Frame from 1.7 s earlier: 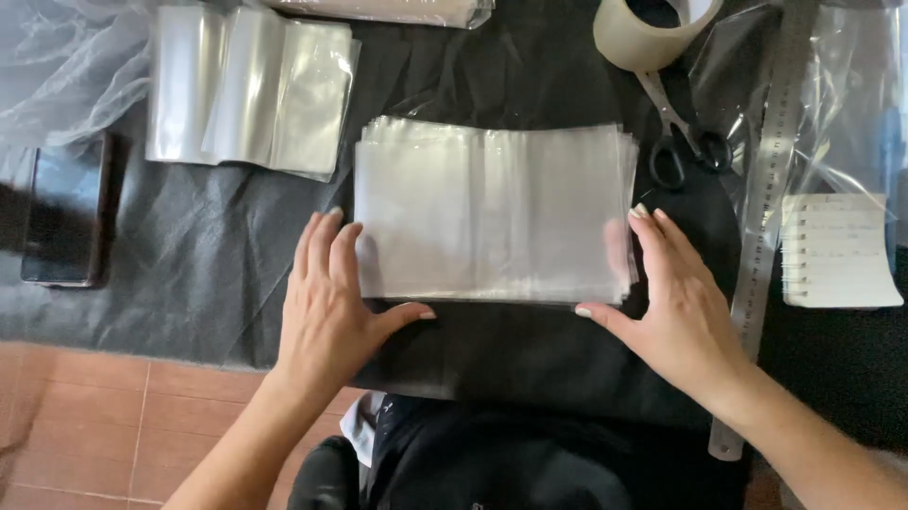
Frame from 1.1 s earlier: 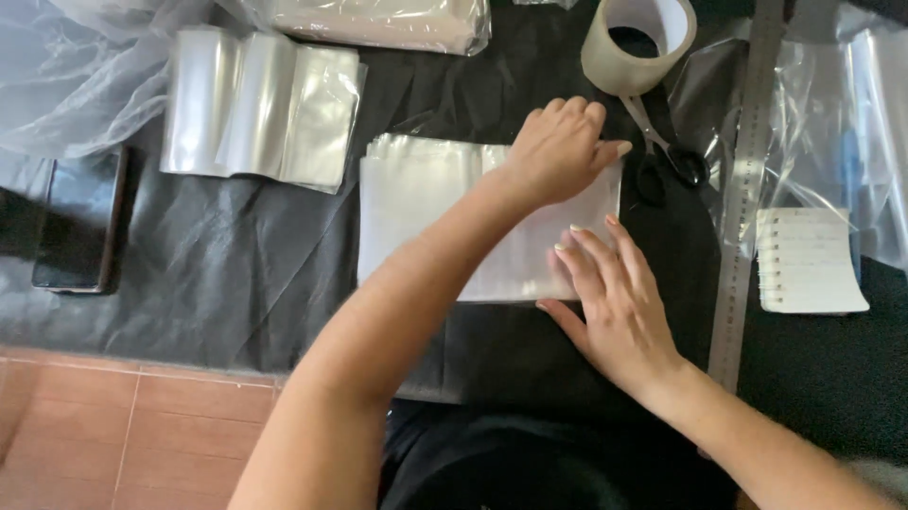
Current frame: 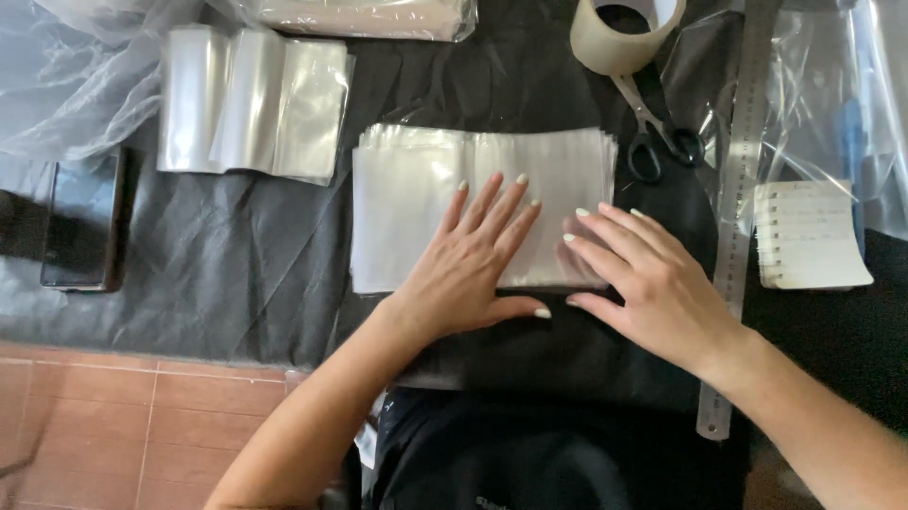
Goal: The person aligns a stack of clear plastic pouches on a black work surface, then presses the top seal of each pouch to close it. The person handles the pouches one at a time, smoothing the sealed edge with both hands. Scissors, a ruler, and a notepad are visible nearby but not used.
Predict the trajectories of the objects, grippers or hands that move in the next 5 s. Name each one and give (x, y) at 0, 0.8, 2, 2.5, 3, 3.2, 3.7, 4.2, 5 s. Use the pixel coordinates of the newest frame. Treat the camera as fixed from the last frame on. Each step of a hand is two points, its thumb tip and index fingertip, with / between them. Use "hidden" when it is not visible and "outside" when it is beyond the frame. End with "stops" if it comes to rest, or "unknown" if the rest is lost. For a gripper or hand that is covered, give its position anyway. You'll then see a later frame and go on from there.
left hand: (547, 310)/(541, 203) (547, 101)/(506, 109) (617, 145)/(570, 148) (487, 122)/(484, 85) (328, 180)/(353, 180) (326, 176)/(349, 175) (337, 171)/(348, 173) (322, 174)/(339, 178) (541, 269)/(547, 260)
right hand: (578, 303)/(567, 237) (472, 315)/(482, 275) (551, 289)/(571, 264) (607, 281)/(643, 213) (622, 256)/(628, 205) (628, 253)/(636, 204) (612, 266)/(623, 211) (613, 273)/(638, 213) (631, 238)/(631, 189)

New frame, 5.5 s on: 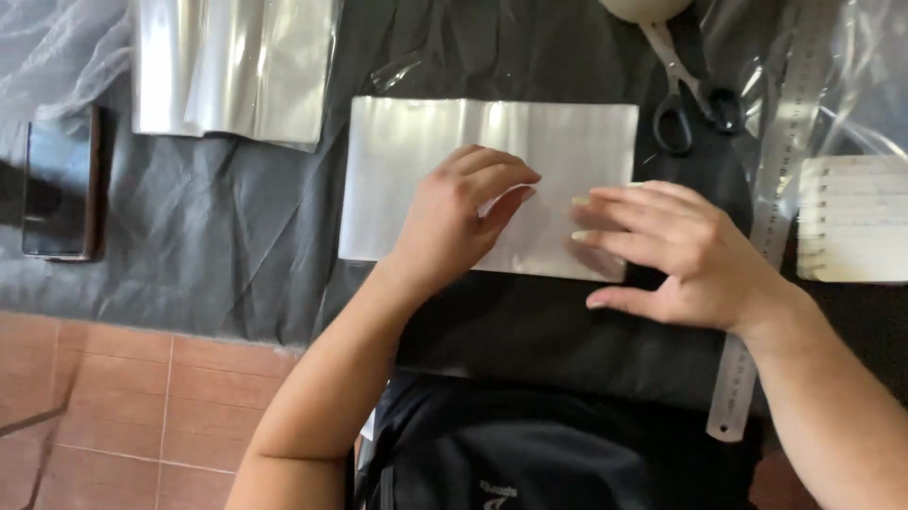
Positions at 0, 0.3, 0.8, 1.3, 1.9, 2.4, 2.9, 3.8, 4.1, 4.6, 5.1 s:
left hand: (529, 186)/(536, 179) (531, 198)/(538, 200) (585, 266)/(573, 242) (577, 259)/(570, 244) (560, 241)/(557, 230) (540, 230)/(541, 220) (513, 233)/(535, 238) (556, 244)/(561, 213) (548, 236)/(552, 230) (522, 231)/(541, 238) (529, 231)/(556, 211)
right hand: (586, 306)/(577, 240) (585, 287)/(569, 241) (597, 262)/(584, 243) (612, 236)/(594, 233) (629, 214)/(640, 193) (576, 278)/(578, 253) (603, 263)/(588, 247) (600, 242)/(583, 231) (594, 217)/(592, 215) (609, 196)/(601, 196) (580, 285)/(593, 258)

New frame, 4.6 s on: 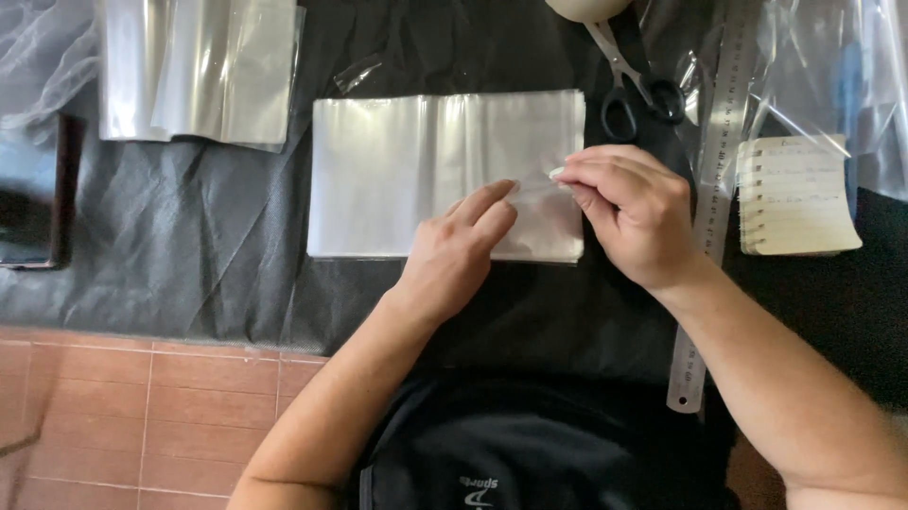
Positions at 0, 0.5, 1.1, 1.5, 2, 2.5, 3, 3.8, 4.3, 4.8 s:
left hand: (486, 216)/(504, 222) (493, 216)/(518, 196) (517, 228)/(521, 217) (510, 223)/(511, 221) (493, 211)/(511, 214) (516, 226)/(519, 221) (511, 217)/(510, 216) (511, 224)/(514, 222) (476, 215)/(492, 199) (509, 225)/(518, 215)
right hand: (565, 176)/(558, 177) (543, 266)/(554, 239) (564, 216)/(548, 207) (558, 200)/(555, 193) (568, 245)/(560, 241) (555, 211)/(556, 208) (561, 193)/(564, 189) (557, 223)/(553, 212) (561, 247)/(552, 235) (558, 208)/(557, 210)

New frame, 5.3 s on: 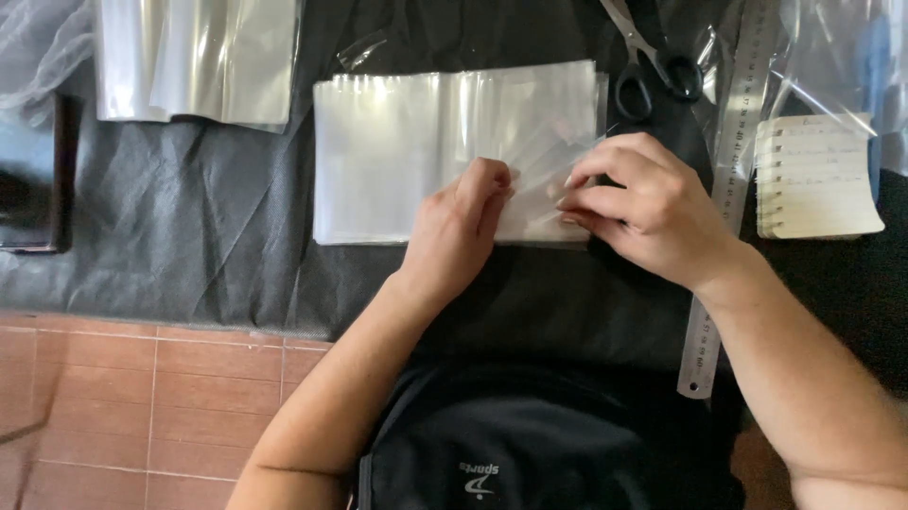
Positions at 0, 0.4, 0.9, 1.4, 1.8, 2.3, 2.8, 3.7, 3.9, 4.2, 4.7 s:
left hand: (502, 193)/(505, 185) (532, 215)/(529, 203) (513, 198)/(509, 197) (514, 204)/(519, 196) (486, 191)/(500, 162) (519, 208)/(526, 197) (514, 198)/(520, 196) (514, 201)/(524, 195) (515, 196)/(515, 196) (517, 198)/(509, 200) (490, 205)/(519, 198)
right hand: (563, 206)/(567, 203) (560, 184)/(569, 183) (559, 212)/(569, 191) (563, 176)/(567, 173) (579, 230)/(561, 213) (571, 190)/(569, 185) (576, 184)/(569, 176) (557, 191)/(579, 183) (551, 217)/(582, 180) (556, 215)/(563, 196) (572, 198)/(567, 193)

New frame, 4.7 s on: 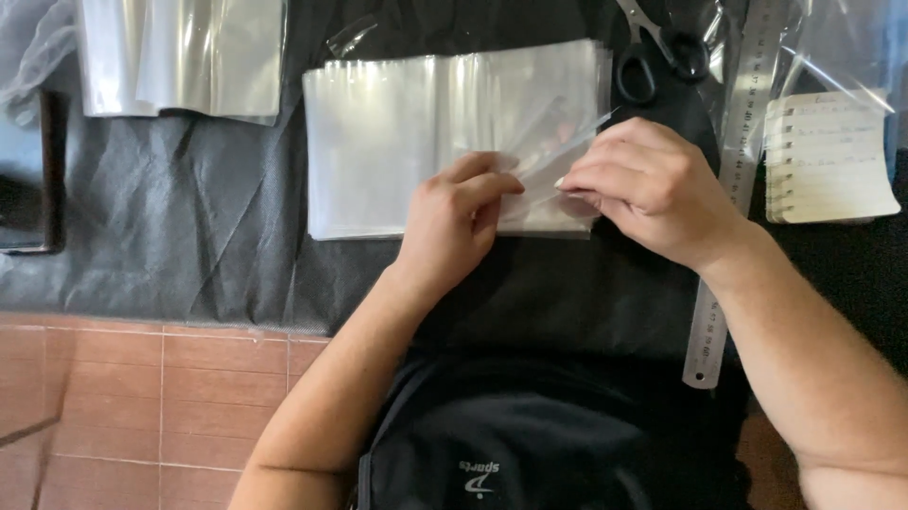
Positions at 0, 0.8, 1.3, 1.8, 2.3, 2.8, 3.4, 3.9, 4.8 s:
left hand: (487, 197)/(517, 189) (507, 199)/(521, 188) (509, 197)/(524, 189) (508, 195)/(524, 191) (504, 196)/(524, 189) (527, 207)/(525, 187) (491, 191)/(510, 188) (517, 194)/(527, 188) (522, 201)/(525, 195)
right hand: (571, 188)/(566, 183) (562, 196)/(556, 186) (565, 192)/(559, 188) (564, 188)/(557, 180) (568, 192)/(562, 181) (567, 169)/(561, 168) (591, 215)/(571, 194) (571, 170)/(591, 168) (572, 186)/(576, 185)

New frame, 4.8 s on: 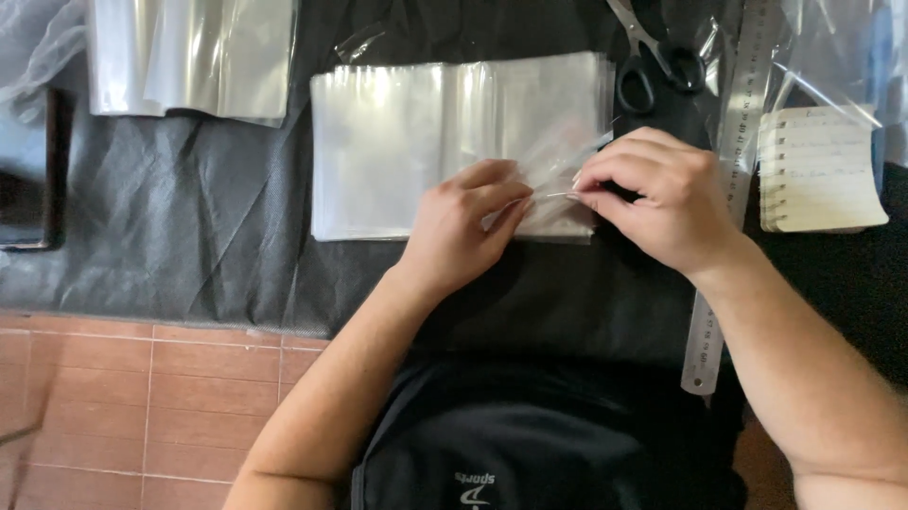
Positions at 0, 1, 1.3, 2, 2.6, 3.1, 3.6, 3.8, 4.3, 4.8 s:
left hand: (526, 205)/(529, 198) (523, 201)/(533, 196) (519, 200)/(521, 197) (524, 207)/(531, 198) (510, 203)/(532, 189) (514, 194)/(522, 195) (536, 214)/(529, 195) (525, 206)/(532, 194) (502, 201)/(526, 190) (519, 201)/(529, 190)
right hand: (575, 191)/(579, 190) (569, 194)/(576, 190) (567, 195)/(587, 165) (563, 185)/(579, 182) (571, 193)/(573, 185) (563, 195)/(597, 170) (568, 180)/(575, 184) (564, 182)/(585, 185) (573, 196)/(573, 185) (573, 178)/(585, 176)

